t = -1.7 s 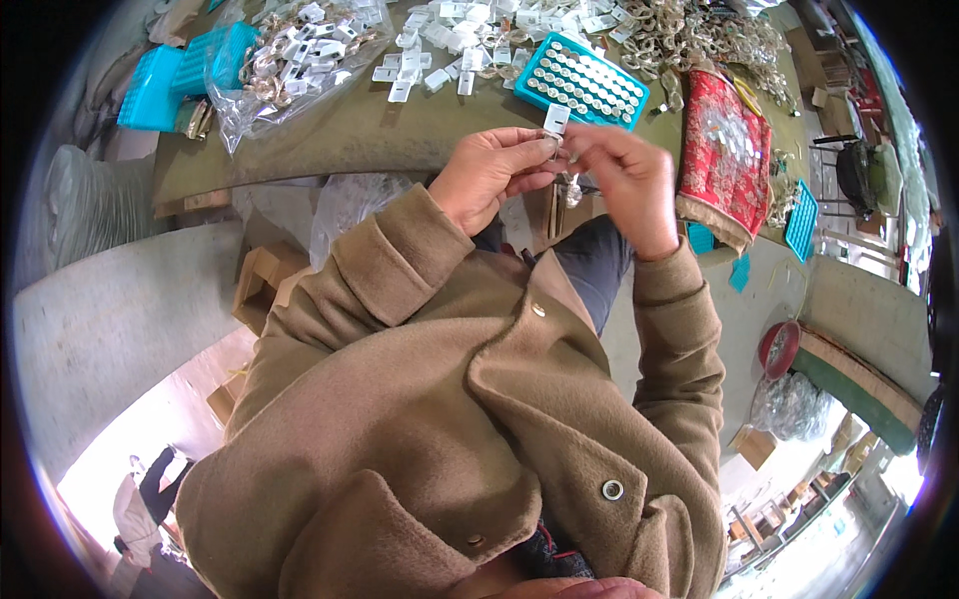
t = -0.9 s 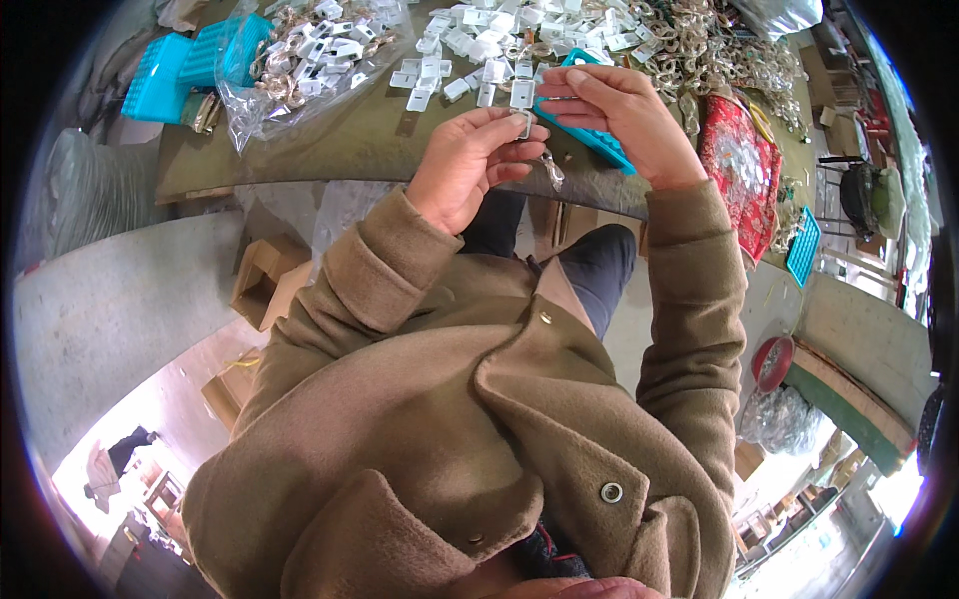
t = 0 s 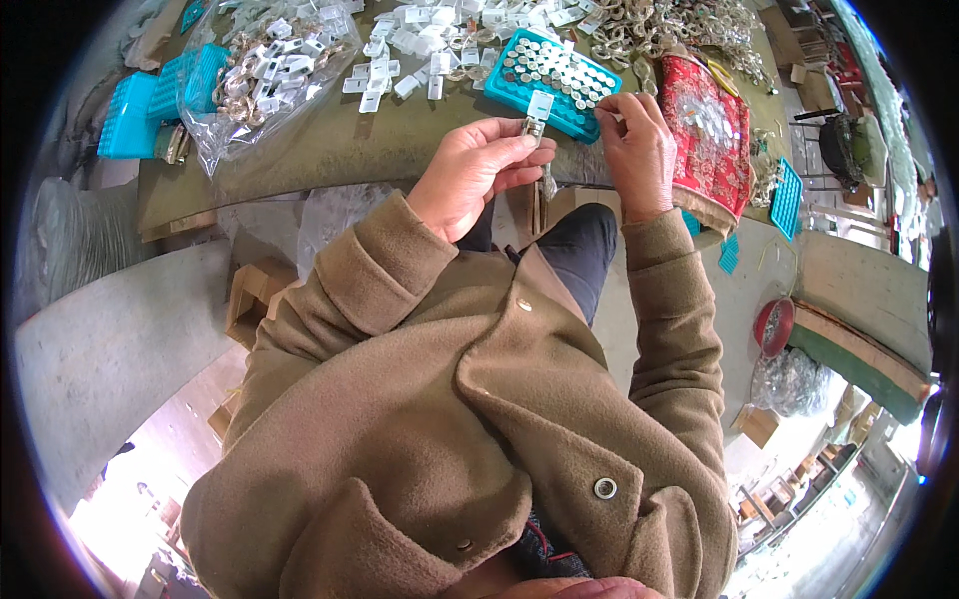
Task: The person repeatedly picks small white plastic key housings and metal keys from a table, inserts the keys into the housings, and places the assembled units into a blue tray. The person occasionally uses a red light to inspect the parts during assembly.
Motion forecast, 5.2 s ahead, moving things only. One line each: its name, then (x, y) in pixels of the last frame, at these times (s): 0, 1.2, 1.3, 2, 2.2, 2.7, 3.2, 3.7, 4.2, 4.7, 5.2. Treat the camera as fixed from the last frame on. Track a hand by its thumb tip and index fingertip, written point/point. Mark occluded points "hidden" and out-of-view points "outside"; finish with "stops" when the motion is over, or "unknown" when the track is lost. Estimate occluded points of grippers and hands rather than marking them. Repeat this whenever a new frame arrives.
white plastic housing with LED string: (536, 117) (568, 143) (566, 143) (545, 127) (548, 128) (555, 126) (538, 116) (534, 115) (538, 109) (531, 108) (525, 106)
left hand: (528, 134)/(539, 134) (554, 166)/(561, 144) (551, 164)/(558, 143) (525, 142)/(534, 131) (538, 147)/(548, 136) (552, 149)/(559, 132) (533, 149)/(528, 121) (525, 130)/(534, 114) (522, 129)/(530, 105) (521, 128)/(525, 106) (517, 126)/(518, 104)
right hand: (603, 114)/(606, 110) (575, 166)/(579, 164) (574, 165)/(577, 163) (557, 147)/(552, 139) (561, 144)/(559, 128) (570, 142)/(574, 123) (551, 135)/(549, 122) (555, 120)/(545, 99) (565, 129)/(563, 115) (545, 123)/(544, 114) (538, 117)/(538, 109)

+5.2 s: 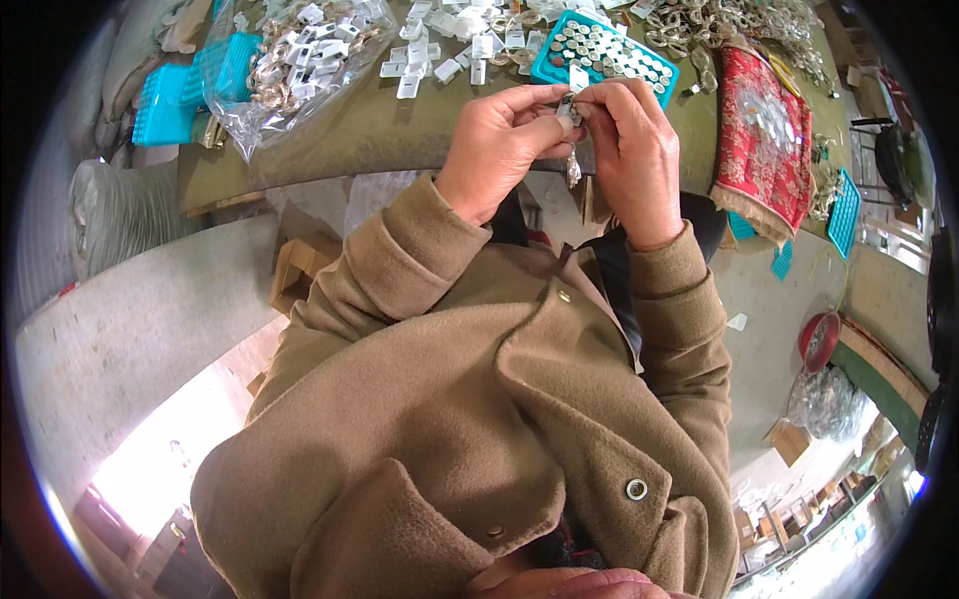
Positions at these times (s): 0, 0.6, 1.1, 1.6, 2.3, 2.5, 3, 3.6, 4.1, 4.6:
white plastic housing with LED string: (574, 94) (570, 92) (575, 38) (561, 27) (558, 60) (571, 79) (577, 93) (576, 91) (577, 93) (578, 111)
left hand: (565, 116)/(568, 92) (556, 109)/(564, 95) (570, 60)/(569, 39) (554, 41)/(555, 14) (536, 85)/(547, 62) (551, 95)/(566, 87) (563, 110)/(577, 102) (566, 108)/(578, 103) (560, 111)/(572, 101) (565, 118)/(575, 118)
right hand: (589, 107)/(588, 99) (589, 108)/(594, 99) (654, 106)/(658, 94) (640, 101)/(637, 90) (642, 94)/(654, 91) (619, 102)/(628, 94) (583, 109)/(591, 103) (584, 107)/(593, 100) (582, 111)/(589, 105) (616, 128)/(613, 115)

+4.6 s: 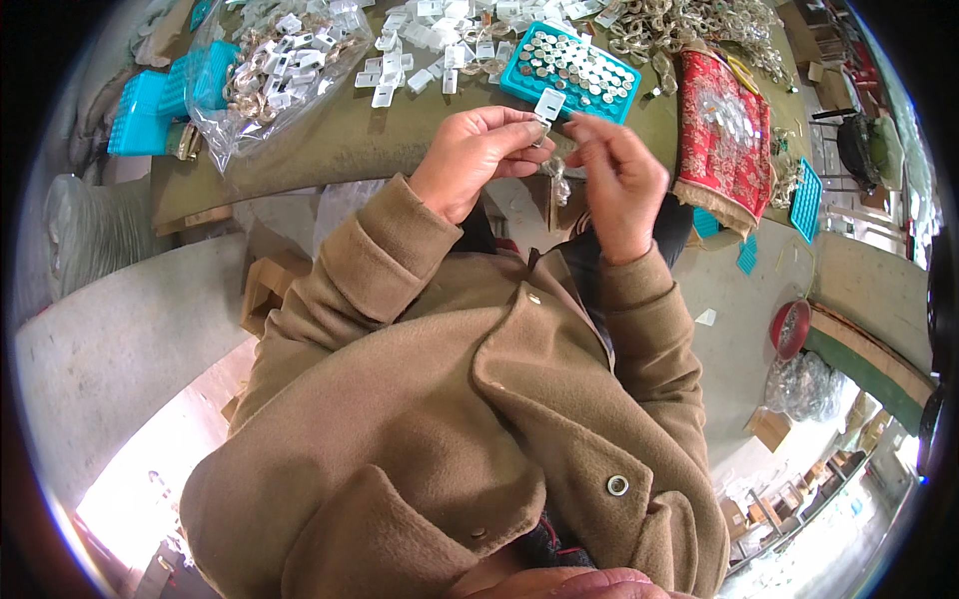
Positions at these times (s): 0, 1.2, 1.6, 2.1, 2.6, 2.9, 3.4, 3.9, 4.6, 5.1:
white plastic housing with LED string: (545, 117) (543, 99) (545, 104) (554, 99) (564, 120) (568, 135) (619, 148) (659, 186) (655, 168) (642, 160)
left hand: (533, 123)/(542, 124) (540, 122)/(548, 114) (540, 132)/(538, 109) (536, 117)/(555, 111) (535, 126)/(554, 127) (543, 129)/(559, 131) (590, 127)/(607, 149) (656, 186)/(663, 190) (652, 163)/(664, 179) (632, 138)/(654, 166)
right hand: (582, 131)/(579, 119) (557, 114)/(556, 100) (561, 122)/(556, 112) (565, 103)/(552, 84) (576, 107)/(539, 104) (582, 119)/(554, 109) (611, 162)/(617, 124) (712, 188)/(716, 174) (722, 162)/(724, 162) (719, 158)/(718, 149)

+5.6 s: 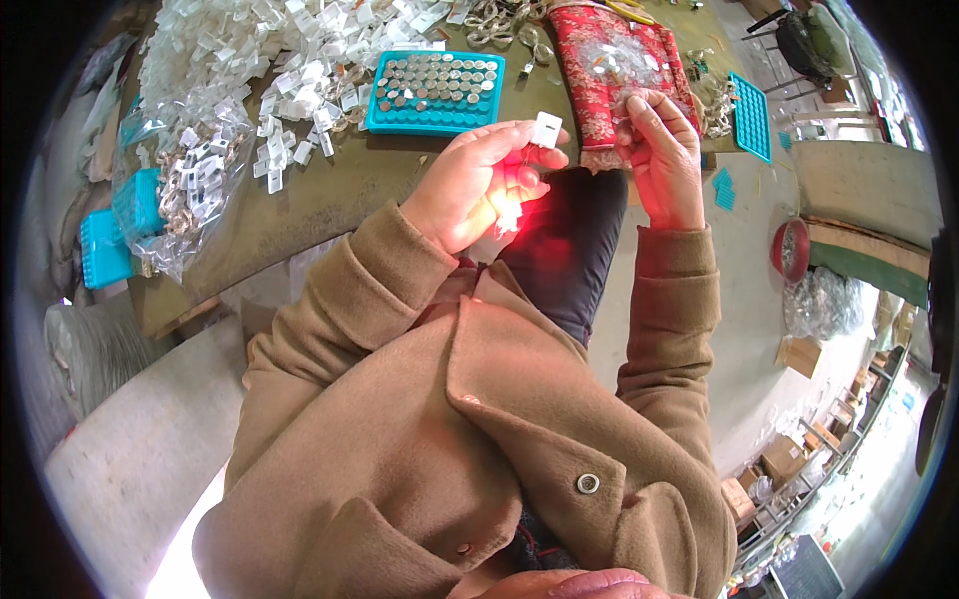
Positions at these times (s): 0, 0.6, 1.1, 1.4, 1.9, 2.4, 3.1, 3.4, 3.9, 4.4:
white plastic housing with LED string: (545, 130) (537, 128) (512, 134) (487, 127) (475, 136) (486, 140) (484, 152) (490, 155) (470, 151) (419, 159)
coiled LED string with small circuit board: (535, 46) (535, 46) (535, 46) (535, 46) (535, 46) (535, 46) (535, 46) (535, 46) (533, 39) (458, 180)
left hand: (525, 125)/(557, 134) (521, 123)/(545, 126) (500, 124)/(518, 134) (457, 117)/(487, 127) (447, 127)/(477, 136) (461, 135)/(490, 134) (468, 139)/(487, 149) (492, 154)/(493, 163) (467, 135)/(472, 144) (461, 151)/(477, 137)
right hand: (637, 102)/(631, 98) (562, 124)/(561, 125) (534, 133)/(536, 125) (538, 116)/(527, 112) (536, 122)/(517, 100) (515, 128)/(509, 122) (502, 147)/(497, 140) (508, 153)/(497, 147) (528, 56)/(545, 60) (475, 170)/(470, 145)

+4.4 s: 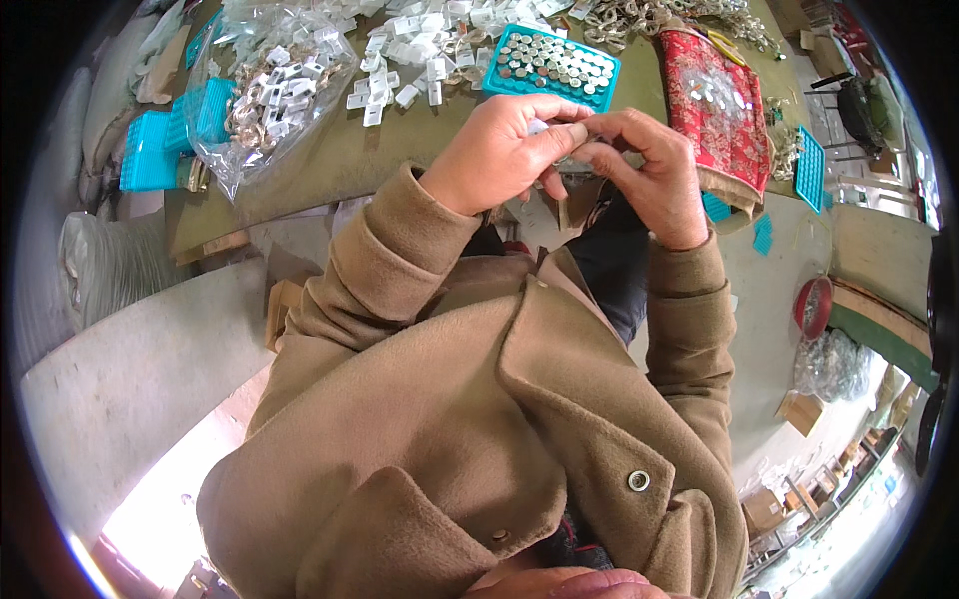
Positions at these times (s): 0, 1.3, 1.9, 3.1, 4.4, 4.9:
white plastic housing with LED string: (538, 129) (510, 138) hidden (524, 165) hidden (482, 159)
white hinged plastic housing: (436, 82) (436, 82) (420, 81) (514, 117) (514, 111) (513, 109)
coiled LED string with small circuit board: (578, 156) (535, 167) (512, 168) (563, 182) (554, 171) (544, 160)
left hand: (584, 131)/(593, 124) (547, 148)/(551, 145) (441, 83)/(427, 78) (527, 133)/(540, 116) (516, 114)/(525, 110) (488, 108)/(513, 105)
right hand: (587, 152)/(587, 129) (572, 137)/(576, 132) (529, 145)/(531, 141) (560, 134)/(558, 133) (542, 138)/(550, 115) (544, 131)/(555, 123)

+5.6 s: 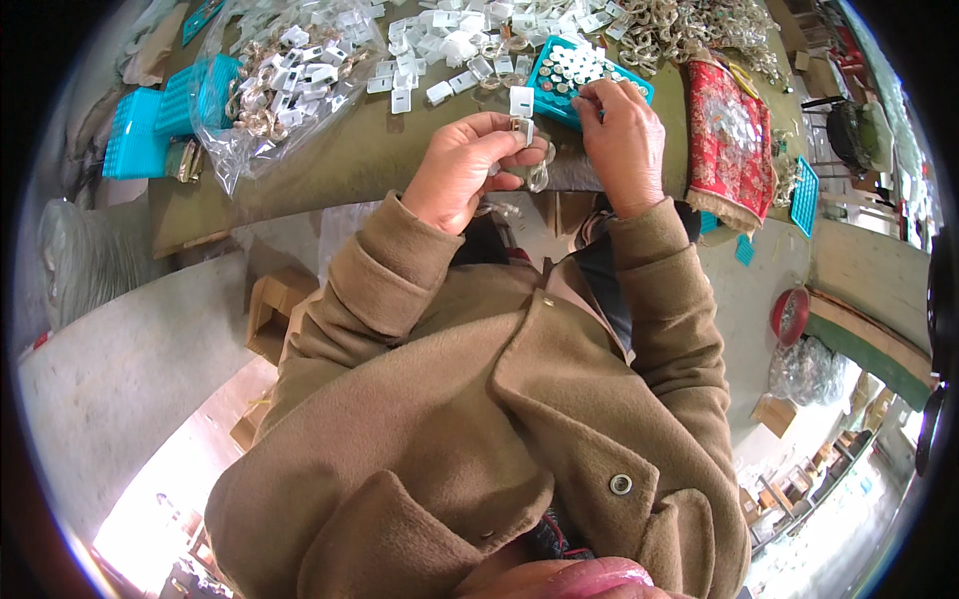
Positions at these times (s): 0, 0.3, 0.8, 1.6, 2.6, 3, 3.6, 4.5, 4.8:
white plastic housing with LED string: (493, 169) (493, 165) (489, 161) (492, 165) (492, 159) (491, 157) (493, 155) (521, 189) hidden
white hinged plastic housing: (521, 114) (525, 113) (519, 106) (523, 109) (547, 111) (524, 104) (521, 94) (560, 114) (569, 128)
coiled LED string with small circuit board: (538, 165) (535, 166) (531, 162) (533, 166) (548, 148) (528, 145) (518, 137) (545, 154) (552, 182)
left hand: (519, 133)/(529, 128) (522, 132)/(531, 128) (520, 122)/(527, 121) (522, 126)/(530, 126) (537, 134)/(544, 119) (514, 110)/(525, 117) (517, 112)/(526, 110) (539, 139)/(546, 115) (551, 150)/(565, 148)
right hand: (580, 100)/(589, 98) (587, 92)/(588, 84) (614, 84)/(612, 78) (576, 90)/(567, 77) (559, 131)/(558, 125) (574, 90)/(566, 79) (552, 99)/(551, 82) (557, 130)/(571, 99) (568, 127)/(558, 121)

